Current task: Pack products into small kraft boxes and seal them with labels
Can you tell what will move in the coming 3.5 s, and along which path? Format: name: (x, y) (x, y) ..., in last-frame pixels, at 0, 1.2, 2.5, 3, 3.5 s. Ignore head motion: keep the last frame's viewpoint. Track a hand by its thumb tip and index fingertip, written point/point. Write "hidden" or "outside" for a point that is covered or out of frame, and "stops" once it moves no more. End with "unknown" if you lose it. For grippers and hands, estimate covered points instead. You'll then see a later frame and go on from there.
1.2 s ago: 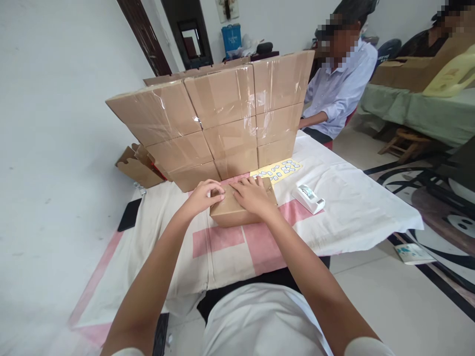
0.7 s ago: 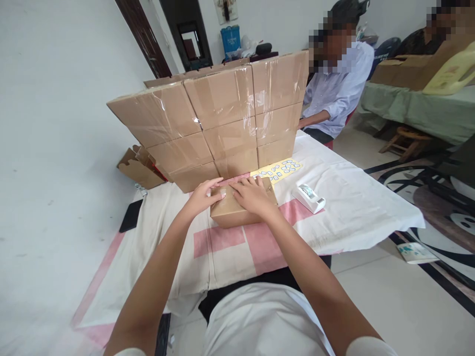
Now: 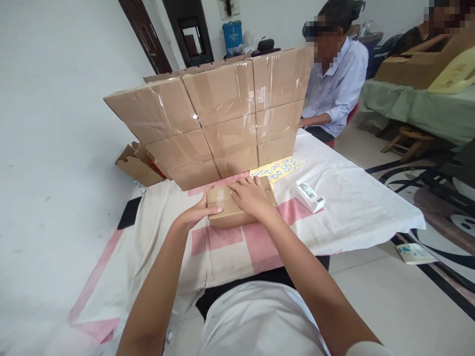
small kraft box: (241, 205) (429, 280) (318, 154) hidden hidden
right hand: (231, 191)/(227, 185) (414, 243)/(449, 211) (302, 120)/(310, 121) unknown

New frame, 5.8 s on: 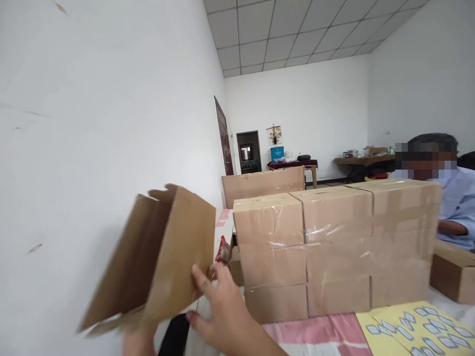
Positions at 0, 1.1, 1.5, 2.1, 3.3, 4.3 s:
small kraft box: (160, 262) outside hidden hidden hidden outside

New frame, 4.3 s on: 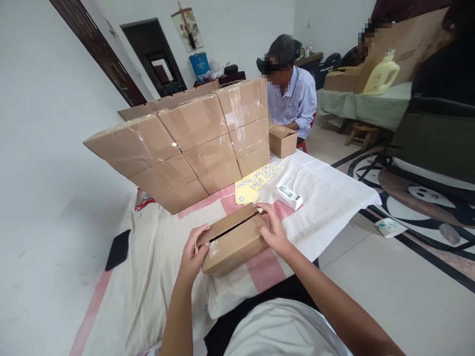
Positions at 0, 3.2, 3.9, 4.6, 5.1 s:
small kraft box: (233, 240) (216, 202) stops
left hand: (207, 239)/(208, 224) (278, 220)/(285, 218) (290, 193)/(287, 183) (288, 190)/(287, 183) (283, 186)/(286, 183)
right hand: (260, 224)/(255, 205) (287, 194)/(285, 181) (302, 188)/(300, 180) stops

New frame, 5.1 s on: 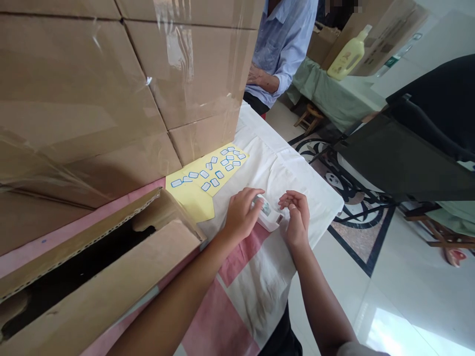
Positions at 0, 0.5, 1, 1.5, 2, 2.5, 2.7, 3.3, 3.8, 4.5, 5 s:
left hand: (261, 200)/(267, 193) (265, 206)/(265, 192) (262, 203)/(265, 192) (257, 199)/(265, 193) (261, 200)/(265, 193) (255, 197)/(264, 193) (261, 200)/(264, 193) (262, 202)/(263, 196) (267, 211)/(265, 199) (263, 204)/(265, 199) (257, 200)/(264, 197)
right hand: (289, 204)/(287, 193) (288, 201)/(285, 193) (287, 200)/(284, 192) (286, 200)/(281, 193) (284, 200)/(274, 206) (284, 200)/(274, 205) (283, 201)/(273, 205) (291, 202)/(278, 209) (291, 206)/(275, 215) (273, 199)/(274, 216) (275, 199)/(277, 215)

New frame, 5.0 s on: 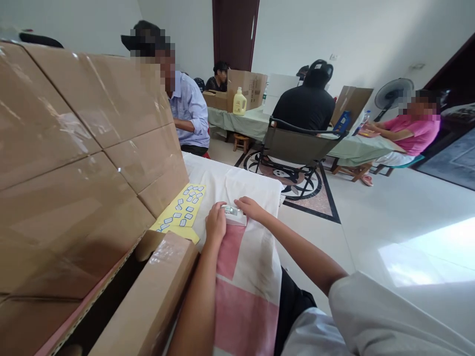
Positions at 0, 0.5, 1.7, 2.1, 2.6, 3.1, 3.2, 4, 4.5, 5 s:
right hand: (234, 201)/(241, 210) (243, 200)/(242, 207) (243, 200)/(242, 209) (241, 200)/(240, 210) (242, 200)/(240, 210) (231, 196)/(240, 210) (230, 196)/(240, 211) (227, 201)/(239, 213) stops

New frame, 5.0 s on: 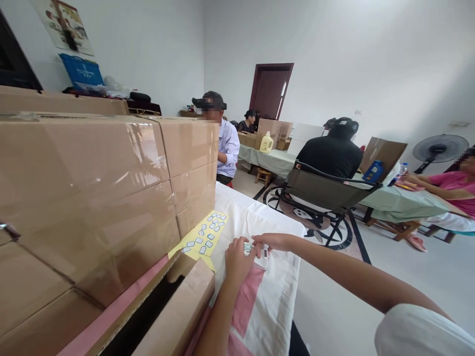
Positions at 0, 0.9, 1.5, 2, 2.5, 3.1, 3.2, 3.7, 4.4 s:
small clear tape roll: (252, 248) (255, 250) (262, 247) (274, 249) (257, 249) (264, 278) (261, 297) outside (256, 335)
left hand: (251, 247)/(250, 244) (247, 243)/(253, 244) (254, 250)/(249, 241) (254, 253)/(248, 241) (245, 244)/(244, 236) (257, 280)/(248, 276) (257, 302)/(249, 297) outside/(268, 335) (246, 343)/(251, 323)
right hand: (250, 237)/(260, 258) (253, 236)/(262, 257) (252, 238)/(264, 244) (268, 240)/(279, 244) (261, 242)/(268, 244) (281, 275)/(279, 278) (282, 295)/(281, 298) outside/(288, 355) outside/(283, 349)

